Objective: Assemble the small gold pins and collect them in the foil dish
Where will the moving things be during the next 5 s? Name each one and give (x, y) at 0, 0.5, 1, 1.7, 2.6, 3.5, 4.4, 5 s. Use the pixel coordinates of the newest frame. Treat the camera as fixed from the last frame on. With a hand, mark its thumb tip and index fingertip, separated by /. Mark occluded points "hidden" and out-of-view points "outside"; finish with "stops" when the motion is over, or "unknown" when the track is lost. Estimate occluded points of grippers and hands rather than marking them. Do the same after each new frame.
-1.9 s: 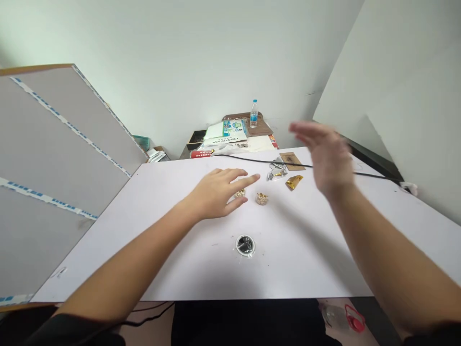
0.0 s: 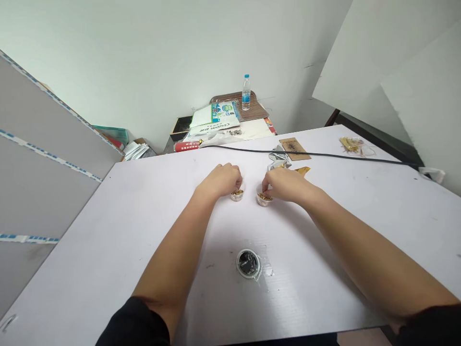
small gold pin: hidden (266, 176) (240, 216) stops
left hand: (233, 188)/(236, 191) (244, 175)/(244, 179) (230, 210)/(231, 220) (233, 209)/(234, 222) (240, 214)/(241, 228) (242, 215)/(241, 225) stops
right hand: (271, 193)/(265, 196) (267, 176)/(264, 179) (242, 212)/(245, 215) (238, 217)/(243, 219) (242, 216)/(246, 209) (242, 216)/(243, 204) (244, 215)/(242, 206) (242, 215)/(240, 211)

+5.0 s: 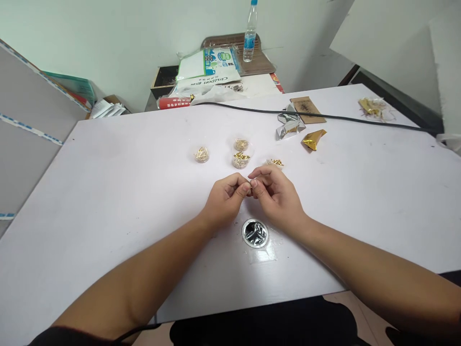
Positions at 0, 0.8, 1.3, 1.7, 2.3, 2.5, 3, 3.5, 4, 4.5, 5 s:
small gold pin: (250, 183) (249, 183) (250, 185) (249, 187) (247, 190) (249, 188) (248, 186) (250, 192) (251, 199) stops
left hand: (256, 182)/(249, 194) (250, 179)/(246, 192) (251, 179)/(244, 195) (252, 180)/(244, 196) (252, 185)/(245, 197) (251, 185)/(244, 197) (248, 180)/(243, 185) (250, 192)/(248, 189) (251, 199)/(247, 194) (251, 202)/(248, 195) (252, 204)/(247, 196)
right hand: (251, 182)/(249, 179) (257, 179)/(249, 177) (254, 186)/(258, 199) (253, 190)/(257, 203) (250, 192)/(256, 203) (250, 191)/(256, 203) (251, 189)/(251, 202) (255, 195)/(255, 209) (254, 201)/(256, 216) stops

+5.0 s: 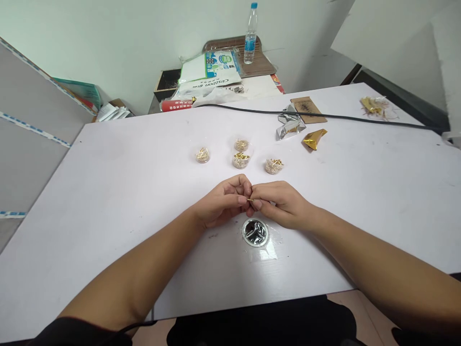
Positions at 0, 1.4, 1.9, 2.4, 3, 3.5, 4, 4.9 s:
small gold pin: (250, 200) (250, 190) (248, 187) (243, 193) (242, 192) (244, 191) (244, 194) (245, 185)
left hand: (250, 202)/(246, 194) (247, 183)/(241, 186) (237, 137)/(241, 139) (242, 124)/(245, 129) (239, 140)/(242, 141) (247, 112)/(247, 118) (236, 195)/(236, 190) (241, 199)/(246, 187)
right hand: (253, 202)/(256, 217) (255, 192)/(256, 207) (253, 189)/(255, 201) (249, 196)/(251, 206) (249, 197)/(252, 206) (250, 194)/(251, 203) (248, 195)/(249, 205) (245, 187)/(241, 202)

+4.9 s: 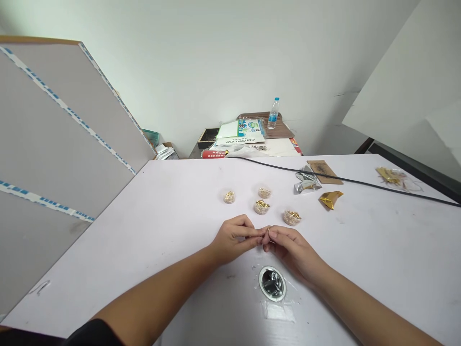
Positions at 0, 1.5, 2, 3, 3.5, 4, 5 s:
small gold pin: (268, 229) hidden (266, 238) (266, 242) stops
left hand: (263, 241)/(269, 232) (259, 232)/(260, 229) (266, 239)/(261, 239) (265, 240)/(261, 249) (265, 244)/(257, 250) (260, 246)/(257, 253) (257, 246)/(258, 252)
right hand: (268, 231)/(263, 244) (268, 230)/(264, 242) (269, 242)/(276, 255) (270, 245)/(279, 258) (271, 246)/(285, 257) (272, 248)/(284, 258) (270, 245)/(284, 255)

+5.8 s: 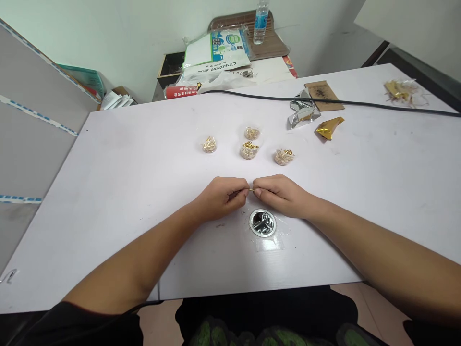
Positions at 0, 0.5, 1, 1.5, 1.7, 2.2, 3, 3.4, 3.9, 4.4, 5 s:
small gold pin: (251, 189) (252, 190) (253, 188) (252, 189) (252, 188) (252, 189) (249, 182) (196, 124) hidden hidden hidden
left hand: (243, 193)/(238, 201) (245, 193)/(240, 202) (244, 192)/(239, 200) (245, 192)/(241, 200) (246, 192)/(242, 200) (246, 192)/(241, 200) (238, 182)/(236, 191) (189, 127)/(192, 133) (205, 108)/(209, 109) (254, 114)/(255, 121) (252, 133)/(254, 136)
right hand: (256, 192)/(271, 199) (254, 192)/(268, 200) (258, 190)/(270, 200) (256, 191)/(269, 199) (255, 191)/(269, 199) (255, 190)/(268, 200) (253, 186)/(262, 200) (252, 186)/(262, 200) (251, 188)/(259, 201) (252, 188)/(259, 202) (267, 178)/(271, 187)

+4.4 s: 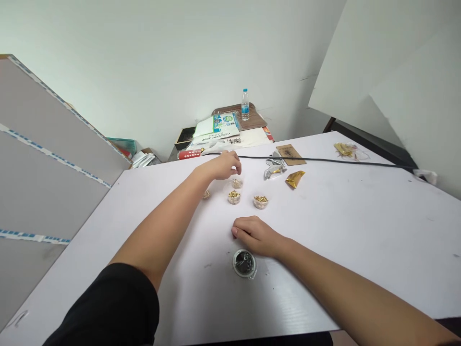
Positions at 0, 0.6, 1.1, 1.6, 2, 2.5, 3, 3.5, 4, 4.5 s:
small gold pin: hidden hidden hidden hidden (262, 191) (244, 190) (229, 214) (230, 216) stops
left hand: (235, 173)/(238, 177) (234, 187)/(236, 188) (233, 193)/(237, 193) (230, 195)/(235, 197) (233, 192)/(235, 195) (222, 193)/(220, 203) (225, 209)/(226, 222) (229, 213)/(231, 220) (233, 214)/(229, 221) (234, 215)/(231, 222)
right hand: (232, 229)/(239, 241) (239, 220)/(245, 228) (266, 197)/(261, 197) (267, 202)/(263, 202) (269, 191)/(265, 196) (243, 186)/(245, 194) (229, 216)/(229, 215) (233, 218)/(227, 217) (235, 218)/(231, 219) (235, 219)/(233, 222)

